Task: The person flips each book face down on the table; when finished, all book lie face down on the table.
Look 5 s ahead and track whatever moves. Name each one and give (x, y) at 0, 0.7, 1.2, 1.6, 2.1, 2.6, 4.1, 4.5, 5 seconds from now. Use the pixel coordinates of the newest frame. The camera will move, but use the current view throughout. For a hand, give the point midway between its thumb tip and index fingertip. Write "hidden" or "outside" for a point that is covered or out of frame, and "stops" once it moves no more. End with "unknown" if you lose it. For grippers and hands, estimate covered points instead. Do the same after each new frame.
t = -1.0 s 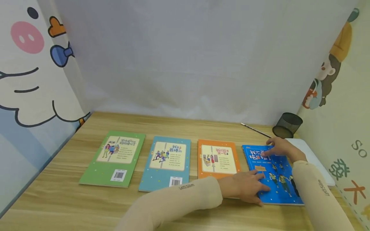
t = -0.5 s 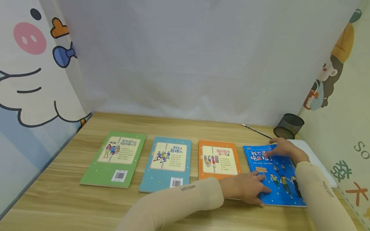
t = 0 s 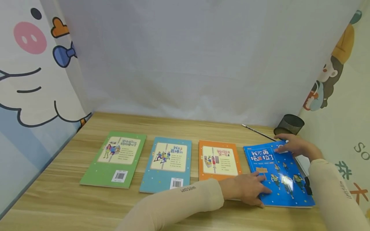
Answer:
dark blue paperback book: (278, 173) (281, 171) (283, 163) (280, 150) (272, 143) (266, 138) (267, 134) (266, 134) (263, 136)
left hand: (262, 195) (262, 195) (262, 189) (265, 176) (275, 165) (270, 158) (249, 138) (249, 133) (247, 133)
right hand: (267, 143) (272, 140) (279, 130) (286, 120) (285, 115) (280, 116) (273, 118) (273, 122) (272, 123)

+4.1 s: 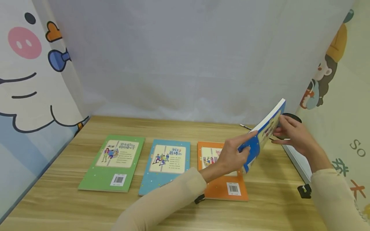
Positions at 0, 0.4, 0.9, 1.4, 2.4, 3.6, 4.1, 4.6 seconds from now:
dark blue paperback book: (265, 133) (264, 133) (261, 135) (261, 140) (264, 154) (271, 167) stops
left hand: (247, 138) (247, 133) (245, 133) (242, 134) (240, 153) (250, 170) (253, 172) (253, 173)
right hand: (270, 118) (270, 121) (269, 122) (272, 127) (272, 131) (269, 143) (270, 147) (271, 149)

